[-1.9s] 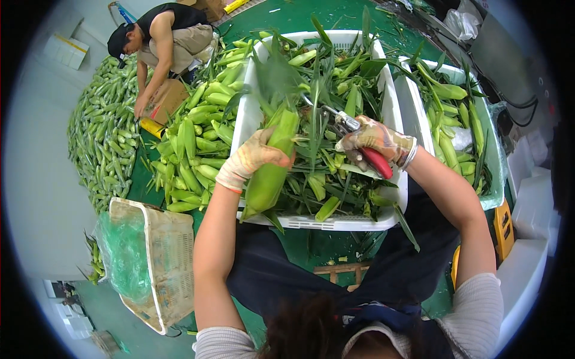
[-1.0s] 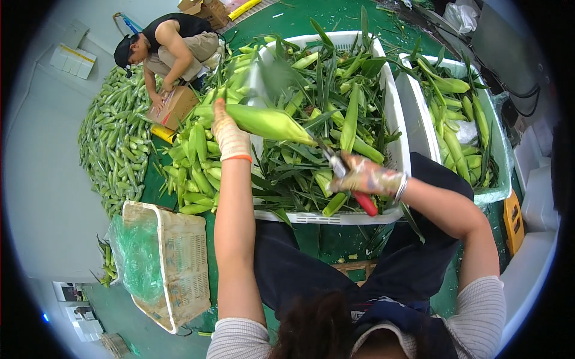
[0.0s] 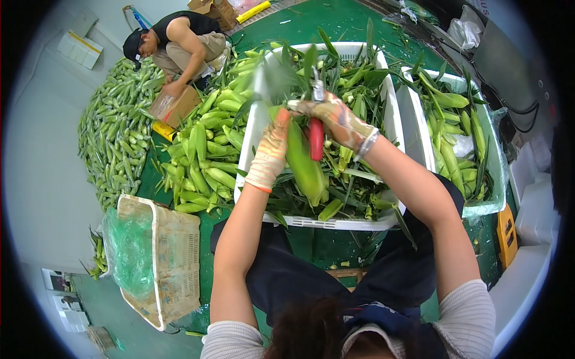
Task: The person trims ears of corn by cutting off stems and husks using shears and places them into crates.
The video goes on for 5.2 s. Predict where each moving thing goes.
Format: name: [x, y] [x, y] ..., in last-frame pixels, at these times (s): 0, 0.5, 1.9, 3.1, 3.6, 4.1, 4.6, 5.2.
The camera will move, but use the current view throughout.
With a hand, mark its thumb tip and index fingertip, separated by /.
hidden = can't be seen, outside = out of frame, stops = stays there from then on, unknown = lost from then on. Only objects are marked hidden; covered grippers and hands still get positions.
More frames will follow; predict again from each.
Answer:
red-handled pruning shears: [317, 108] [340, 101] [485, 130] [324, 148] [366, 147] [324, 125] [381, 94] [328, 148]
green ear of corn: [303, 162] [192, 136] hidden hidden hidden hidden hidden hidden
green ear of corn: hidden hidden [417, 108] [253, 131] [248, 130] [277, 143] [257, 145] [309, 152]
left hand: [284, 114]/[296, 121] [187, 149]/[177, 155] [371, 109]/[380, 108] [171, 124]/[182, 150] [181, 123]/[187, 138] [225, 96]/[230, 121] [214, 101]/[235, 103] [311, 133]/[302, 122]
right hand: [300, 106]/[303, 100] [340, 114]/[355, 103] [467, 132]/[473, 124] [311, 148]/[308, 151] [349, 156]/[362, 148] [327, 123]/[337, 119] [383, 105]/[390, 93] [313, 161]/[321, 140]

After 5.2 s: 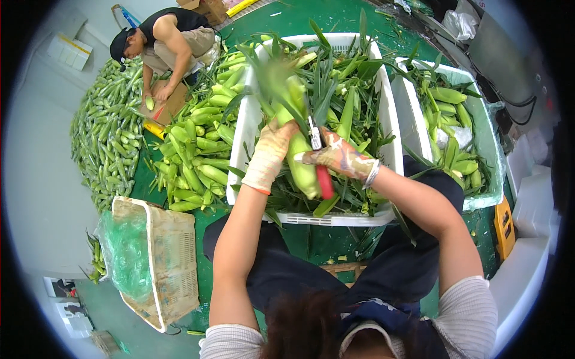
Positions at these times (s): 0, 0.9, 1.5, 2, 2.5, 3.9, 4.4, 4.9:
red-handled pruning shears: [317, 145] [372, 112] [459, 169] [367, 129] [337, 144] [335, 156] [400, 130] [459, 184]
green ear of corn: [297, 151] [223, 123] [210, 92] hidden hidden hidden hidden hidden
green ear of corn: hidden hidden [450, 159] [310, 86] [287, 126] [256, 157] [221, 130] hidden
left hand: [299, 131]/[290, 120] [214, 107]/[217, 106] [192, 90]/[199, 92] [315, 112]/[314, 100] [288, 148]/[287, 121] [265, 146]/[266, 128] [195, 108]/[204, 106] [175, 77]/[186, 76]
right hand: [302, 160]/[310, 137] [371, 123]/[364, 121] [453, 168]/[453, 170] [352, 145]/[369, 116] [328, 155]/[336, 117] [324, 175]/[328, 174] [389, 131]/[384, 146] [453, 195]/[452, 181]

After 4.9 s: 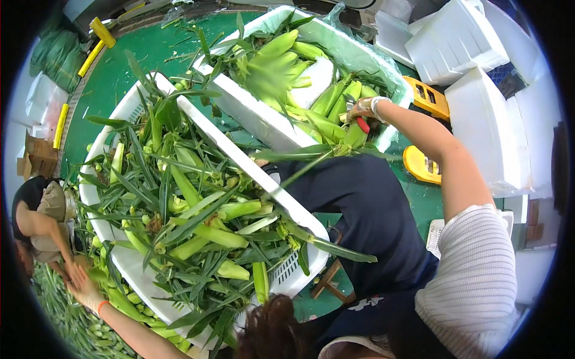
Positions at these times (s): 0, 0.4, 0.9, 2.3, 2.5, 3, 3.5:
red-handled pruning shears: [356, 115] [351, 113] [364, 51] [216, 245] [218, 244] [228, 271] [205, 268]
green ear of corn: [327, 127] [328, 130] [344, 100] [145, 258] [168, 278] [195, 295] [186, 312]
left hand: [65, 281]/[68, 267] [140, 295]/[136, 282] [145, 303]/[141, 291] [110, 297]/[120, 284] [101, 281]/[121, 280] [171, 274]/[154, 267] [183, 306]/[179, 293]
right hand: [359, 131]/[347, 119] [355, 131]/[355, 121] [340, 62]/[338, 29] [216, 263]/[223, 252] [211, 271]/[209, 244] [243, 293]/[225, 265] [215, 292]/[221, 281]

